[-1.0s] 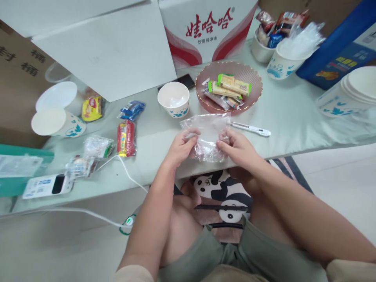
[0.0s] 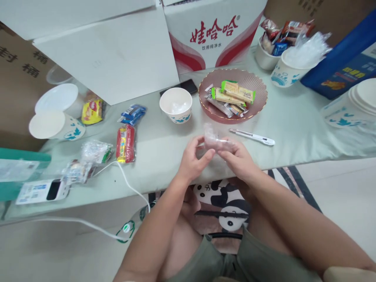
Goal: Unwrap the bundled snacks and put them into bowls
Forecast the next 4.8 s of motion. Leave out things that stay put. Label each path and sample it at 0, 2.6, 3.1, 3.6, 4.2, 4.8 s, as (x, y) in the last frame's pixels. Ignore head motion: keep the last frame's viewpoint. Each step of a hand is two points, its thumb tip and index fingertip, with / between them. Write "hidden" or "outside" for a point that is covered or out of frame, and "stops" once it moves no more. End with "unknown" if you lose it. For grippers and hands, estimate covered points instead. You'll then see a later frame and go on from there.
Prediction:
bunch of red, yellow and green snack bars: (126, 144) (126, 144) (126, 144) (126, 144) (123, 139) (164, 137)

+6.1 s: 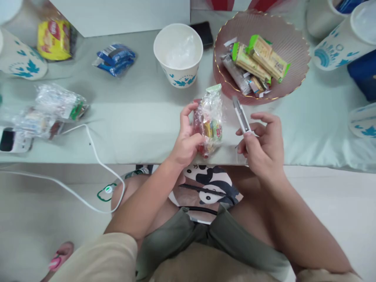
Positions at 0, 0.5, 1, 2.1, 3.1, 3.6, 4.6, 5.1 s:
bunch of red, yellow and green snack bars: (209, 121) (193, 116) (179, 110) (202, 134) (204, 132) (198, 129) (229, 124) (289, 133)
clear plastic wrap: hidden hidden hidden (167, 106) (191, 107) (186, 112) (169, 139) (173, 135)
white utility knife: (243, 119) (220, 136) (238, 124) (264, 122) stops
right hand: (243, 133)/(245, 120) (220, 144)/(214, 132) (242, 134)/(238, 125) (230, 138)/(226, 139) (215, 136)/(206, 128) (201, 147)/(204, 117) (219, 132)/(218, 121) (277, 146)/(259, 123)

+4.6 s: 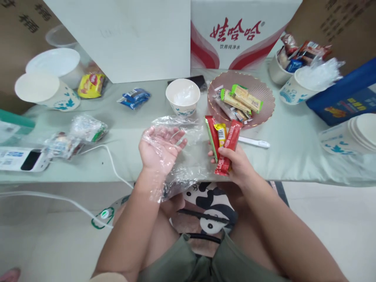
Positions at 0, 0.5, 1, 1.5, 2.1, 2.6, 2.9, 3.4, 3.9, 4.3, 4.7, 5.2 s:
bunch of red, yellow and green snack bars: (223, 144) (267, 149) (234, 104) (231, 110) stops
clear plastic wrap: (176, 157) (179, 153) (175, 157) (199, 153) (206, 153) (203, 153) (206, 156) (201, 152) (196, 169) (208, 181) (207, 145) (210, 163)
left hand: (153, 124)/(163, 134) (153, 131)/(155, 133) (153, 131)/(155, 133) (168, 138)/(171, 128) (180, 145)/(181, 134) (172, 136)/(173, 137) (174, 141)/(171, 139) (169, 134)/(167, 131) (165, 148)/(174, 136) (174, 144)/(181, 125) (193, 140)/(199, 135) (204, 150)/(202, 146)
right hand: (215, 150)/(215, 142) (254, 158)/(243, 143) (234, 116)/(237, 103) (228, 136)/(225, 143) (243, 139)/(237, 138) (243, 140)/(244, 146) (241, 145)/(251, 153) (242, 147)/(241, 153) (256, 140)/(251, 137) (196, 163)/(203, 167) (213, 147)/(217, 147) (221, 144)/(219, 146)

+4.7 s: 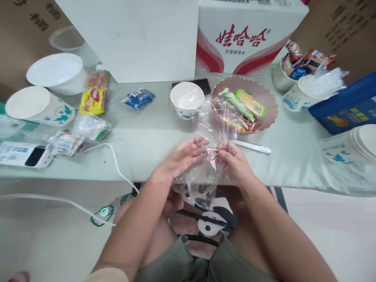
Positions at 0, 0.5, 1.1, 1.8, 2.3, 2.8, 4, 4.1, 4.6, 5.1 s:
clear plastic wrap: (210, 149) (212, 166) (209, 156) (213, 155) (206, 158) (206, 154) hidden hidden hidden hidden
bunch of blue snack packets: (139, 99) (139, 99) (139, 99) (139, 99) (139, 99) (139, 99) (139, 99) (139, 99) (139, 109) (196, 146)
left hand: (197, 143)/(202, 138) (206, 154)/(204, 149) (203, 151)/(197, 131) (197, 140)/(200, 146) (195, 149)/(197, 129) (207, 157)/(210, 153) (168, 141)/(171, 143) (164, 140)/(167, 142) (138, 133)/(138, 136) (162, 133)/(164, 136)
right hand: (216, 151)/(220, 150) (224, 148)/(222, 150) (214, 154)/(221, 139) (234, 149)/(225, 157) (213, 162)/(212, 162) (211, 156)/(214, 144) unknown

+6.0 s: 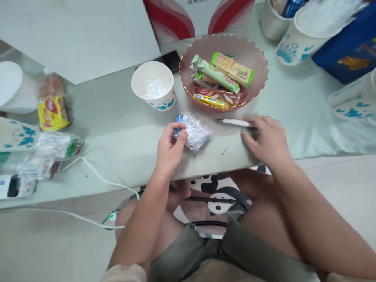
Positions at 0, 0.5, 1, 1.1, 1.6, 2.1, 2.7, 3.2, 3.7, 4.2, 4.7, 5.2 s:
white utility knife: (236, 122) (216, 133) (221, 148) (234, 148) (243, 123) (247, 137) stops
bunch of blue snack packets: (192, 132) (192, 133) (191, 132) (192, 131) (194, 134) (194, 145) (188, 129) (192, 140) (192, 141) (191, 141) (208, 136) (275, 78)
clear plastic wrap: hidden hidden hidden hidden hidden (166, 136) (161, 132) (180, 151) (182, 170) (176, 175) (175, 170) (173, 162)
left hand: (189, 132)/(184, 128) (201, 145)/(179, 122) (197, 144)/(183, 124) (194, 142)/(181, 124) (193, 135)/(189, 131) (160, 130)/(157, 133) (139, 130)/(135, 133) (174, 146)/(172, 145) (173, 178)/(174, 171) (172, 139)/(173, 142) (146, 128)/(148, 140) (133, 129)/(131, 141)
right hand: (245, 131)/(242, 123) (220, 143)/(216, 132) (231, 155)/(222, 149) (242, 152)/(236, 147) (240, 139)/(234, 128) (201, 157)/(196, 143) (241, 133)/(235, 135) (209, 147)/(204, 140) (205, 159)/(206, 165) (194, 157)/(190, 139) (199, 148)/(199, 125) (247, 95)/(281, 50)

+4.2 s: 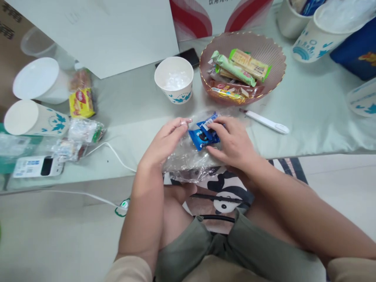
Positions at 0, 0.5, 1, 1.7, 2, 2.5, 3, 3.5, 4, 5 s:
bunch of blue snack packets: (204, 132) (223, 127) (298, 63) (228, 80) stops
clear plastic wrap: (193, 159) (194, 153) (191, 147) (183, 160) (193, 165) (198, 161) (206, 146) (204, 139) (214, 136) (217, 138)
left hand: (191, 124)/(191, 129) (172, 110)/(171, 123) (157, 113)/(154, 125) (159, 131)/(156, 143) (167, 126)/(162, 132) (178, 129)/(174, 132) (157, 113)/(148, 109) (170, 122)/(163, 120) (165, 119)/(151, 127) (165, 128)/(168, 124)
right hand: (208, 145)/(205, 129) (215, 135)/(216, 114) (272, 78)/(308, 35) (198, 150)/(208, 109) (224, 115)/(225, 121) (213, 132)/(214, 132) (258, 103)/(258, 106) (232, 141)/(233, 139) (271, 120)/(275, 133) (274, 121)/(273, 125)

